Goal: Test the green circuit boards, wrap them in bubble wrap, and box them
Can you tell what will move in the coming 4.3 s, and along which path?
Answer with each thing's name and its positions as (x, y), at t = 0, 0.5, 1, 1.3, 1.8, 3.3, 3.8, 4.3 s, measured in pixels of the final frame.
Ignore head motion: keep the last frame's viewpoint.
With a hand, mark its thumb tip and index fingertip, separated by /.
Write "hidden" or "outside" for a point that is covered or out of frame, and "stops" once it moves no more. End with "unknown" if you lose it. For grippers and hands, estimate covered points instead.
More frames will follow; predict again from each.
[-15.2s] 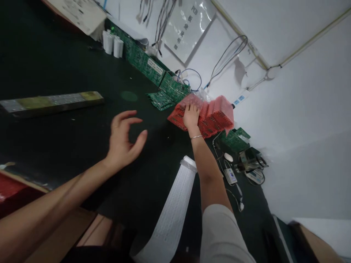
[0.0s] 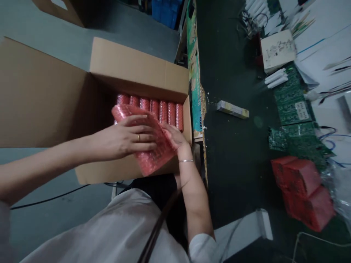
red bubble-wrapped circuit board pack: (145, 139) (120, 108) (100, 90) (107, 99) (106, 104) hidden hidden hidden
red bubble-wrapped circuit board pack: (318, 207) (318, 207) (318, 207) (318, 207) (318, 207) (334, 213) (315, 199) (339, 222)
left hand: (140, 143)/(155, 145) (128, 111)/(119, 108) (119, 104)/(94, 97) (120, 108)/(99, 101) (127, 109)/(115, 98) (257, 159)/(258, 152) (287, 201)/(284, 193) (308, 204)/(292, 194)

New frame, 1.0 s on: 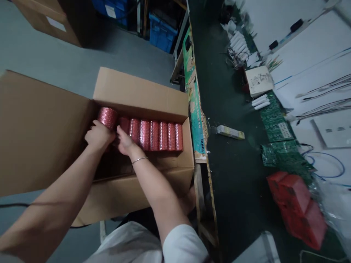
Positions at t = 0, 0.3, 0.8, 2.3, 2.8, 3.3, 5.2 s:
red bubble-wrapped circuit board pack: (108, 121) (111, 127) (111, 131) hidden hidden hidden (110, 134)
red bubble-wrapped circuit board pack: (312, 224) (312, 224) (312, 224) (330, 228) (310, 212) (335, 236) (181, 185)
left hand: (122, 130)/(95, 123) (121, 132)/(99, 125) (129, 133)/(116, 122) (262, 184)/(262, 176) (289, 218)/(284, 210) (308, 221)/(292, 212) (179, 147)/(186, 161)

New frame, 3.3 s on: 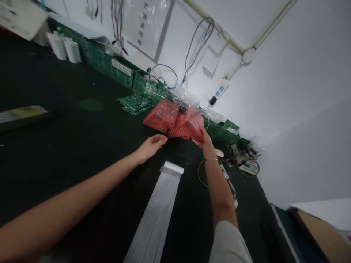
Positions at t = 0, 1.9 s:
right hand: (197, 123)/(194, 126) outside

